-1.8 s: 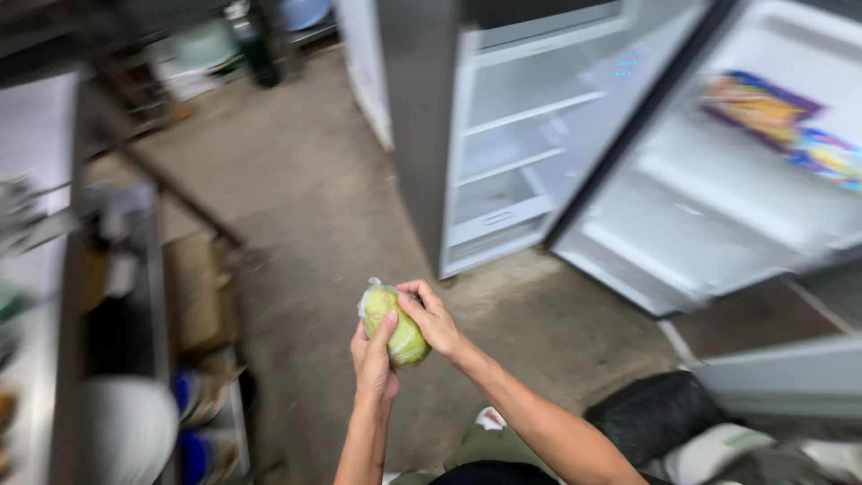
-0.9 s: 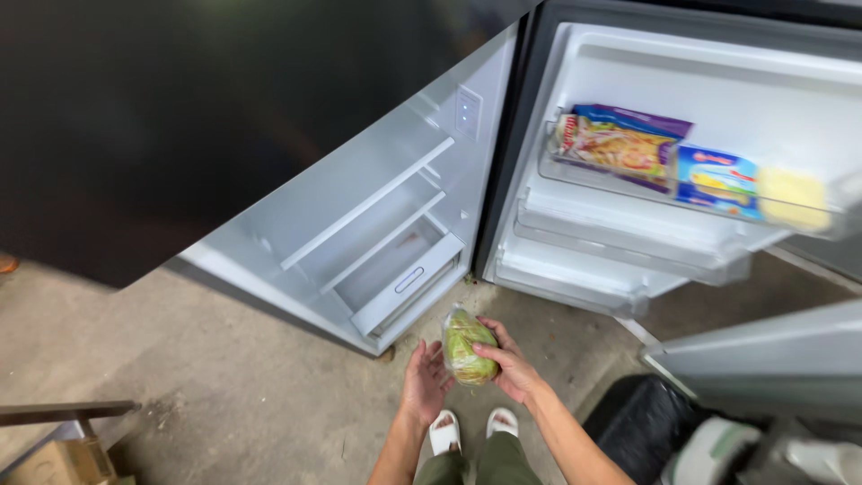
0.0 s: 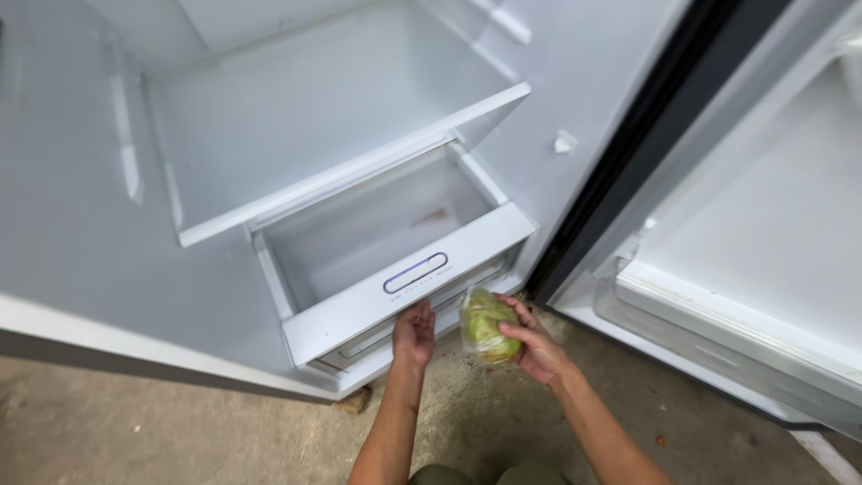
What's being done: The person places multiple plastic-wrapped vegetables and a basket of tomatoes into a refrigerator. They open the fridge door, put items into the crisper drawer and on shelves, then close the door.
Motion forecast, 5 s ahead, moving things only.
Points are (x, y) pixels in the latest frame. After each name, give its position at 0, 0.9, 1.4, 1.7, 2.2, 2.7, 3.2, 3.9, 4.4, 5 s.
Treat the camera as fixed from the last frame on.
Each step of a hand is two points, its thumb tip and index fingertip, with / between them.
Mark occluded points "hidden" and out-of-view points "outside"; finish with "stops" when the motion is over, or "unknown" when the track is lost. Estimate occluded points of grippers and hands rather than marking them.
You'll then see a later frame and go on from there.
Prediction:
small plastic-wrapped green vegetable: (490, 327) (489, 295) (482, 307) (478, 316) (472, 327) stops
clear plastic crisper drawer: (424, 317) (431, 362) stops
left hand: (421, 309)/(418, 300) (444, 398)/(446, 391) (437, 403)/(440, 398) (427, 394)/(449, 399) (415, 404)/(428, 393) (359, 461)/(368, 435) unknown
right hand: (501, 326)/(496, 297) (464, 283)/(472, 262) (481, 292)/(484, 276) (482, 293)/(481, 270) (490, 293)/(472, 276) (412, 450)/(405, 425) unknown

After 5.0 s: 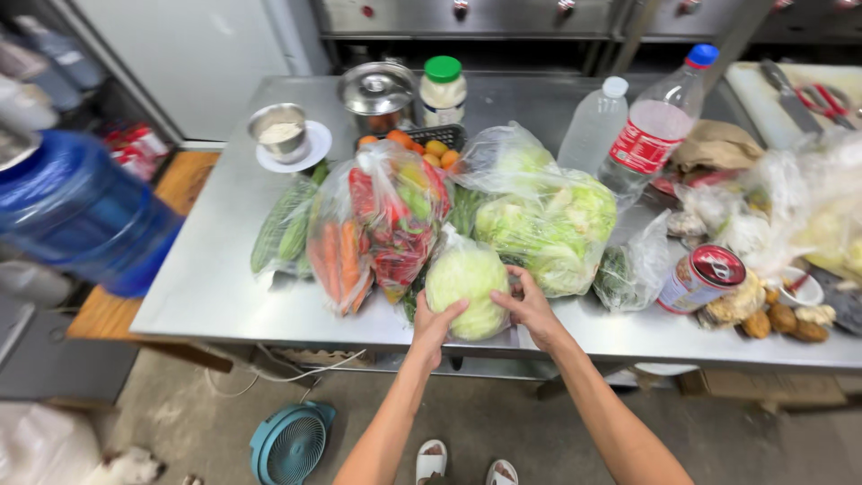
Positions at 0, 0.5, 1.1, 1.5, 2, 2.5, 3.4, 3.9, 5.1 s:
plastic-wrapped round cabbage: (466, 287) (483, 309) (479, 311) (474, 317) (503, 329) outside outside outside outside
left hand: (466, 303)/(438, 284) (473, 343)/(456, 283) (485, 315)/(477, 279) (467, 280)/(472, 278) (463, 312)/(476, 304) (649, 444)/(662, 452) outside outside outside
right hand: (491, 299)/(504, 271) (491, 295)/(491, 267) (481, 298)/(503, 298) (462, 347)/(465, 273) (498, 337)/(535, 284) outside outside outside outside

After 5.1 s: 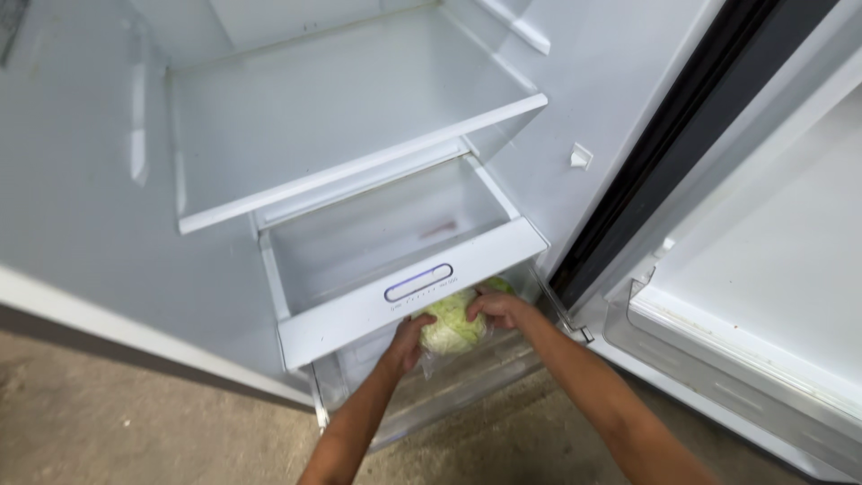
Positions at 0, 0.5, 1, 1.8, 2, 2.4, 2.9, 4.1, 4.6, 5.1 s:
left hand: (433, 316)/(429, 306) (433, 295)/(425, 292) (416, 341)/(404, 328) unknown
right hand: (470, 317)/(474, 285) (464, 302)/(475, 271) (457, 331)/(457, 312) unknown

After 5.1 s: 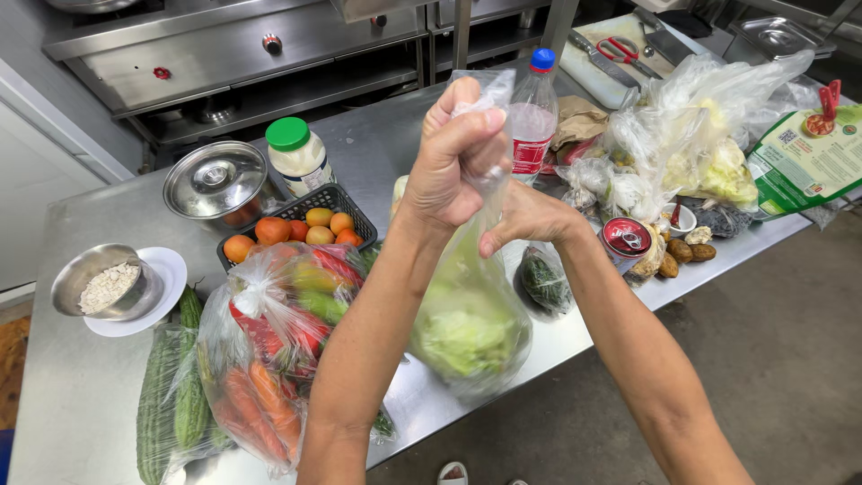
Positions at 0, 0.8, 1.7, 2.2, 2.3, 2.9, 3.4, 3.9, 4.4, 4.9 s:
large clear bag of lettuce: (465, 307) (469, 323) (460, 349) (471, 341) (465, 337) (483, 311) outside outside outside outside
left hand: (493, 116)/(455, 127) (468, 261)/(432, 199) (458, 239)/(465, 247) (510, 247)/(507, 229) (503, 243)/(503, 229) (569, 269)/(574, 240) outside outside outside outside
right hand: (484, 256)/(458, 180) (481, 219)/(474, 190) (487, 235)/(485, 233) (511, 206)/(500, 184) (555, 207)/(561, 164) (612, 298)/(609, 235) outside/(663, 474) outside outside outside

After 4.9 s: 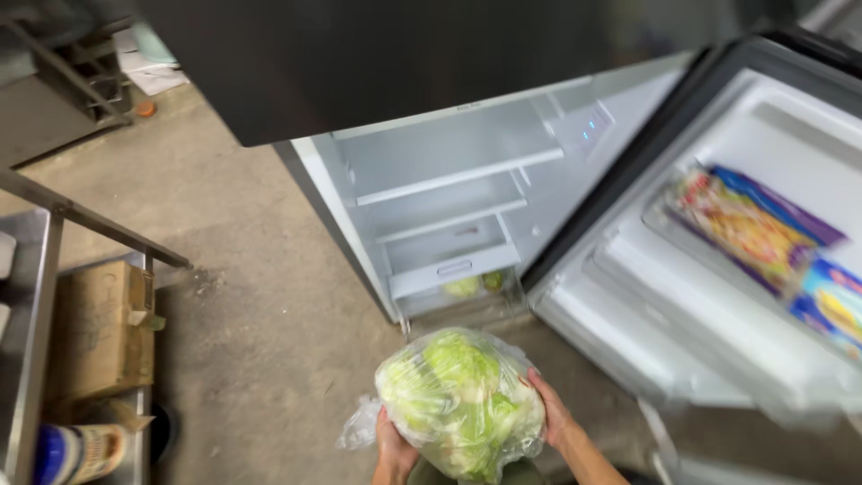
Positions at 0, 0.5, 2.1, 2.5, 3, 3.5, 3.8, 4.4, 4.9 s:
large clear bag of lettuce: (461, 401) (463, 315) (466, 230) (486, 187) (475, 129) (447, 102) (425, 114) (440, 120) (447, 105)
left hand: (388, 399)/(414, 384) (413, 324)/(428, 328) (393, 237)/(411, 234) (389, 160)/(398, 155) (376, 102)/(383, 108) (348, 19)/(370, 27) outside (363, 51)/(382, 63) (376, 53)/(389, 60)
right hand: (532, 370)/(508, 374) (501, 271)/(490, 285) (547, 230)/(544, 216) (624, 186)/(598, 156) (586, 70)/(580, 50) (528, 23)/(508, 29) (506, 55)/(505, 44) (532, 43)/(504, 45) (537, 20)/(515, 24)

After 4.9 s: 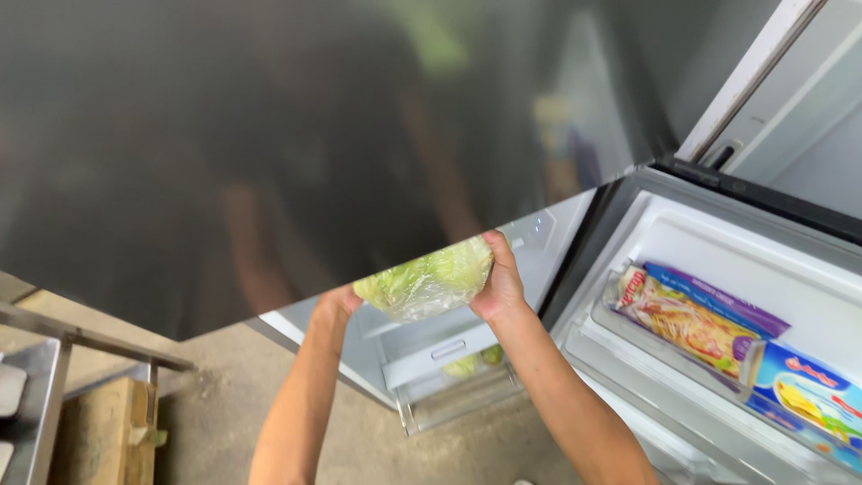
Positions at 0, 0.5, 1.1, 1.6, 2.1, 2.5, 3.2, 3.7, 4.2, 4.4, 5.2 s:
large clear bag of lettuce: (424, 280) (448, 336) (411, 284) (386, 258) (383, 259) (386, 255) (380, 282) (380, 282) hidden hidden hidden
left hand: (359, 245)/(371, 243) (399, 335)/(393, 321) (358, 271)/(373, 269) (363, 264)/(347, 271) (353, 269)/(335, 269) (377, 286)/(364, 255) (405, 477)/(377, 463) outside outside outside unknown
right hand: (487, 231)/(470, 232) (519, 338)/(501, 325) (458, 256)/(438, 252) (427, 225)/(406, 224) (410, 238)/(414, 237) (398, 257)/(411, 231) (447, 408)/(440, 389) outside outside outside unknown

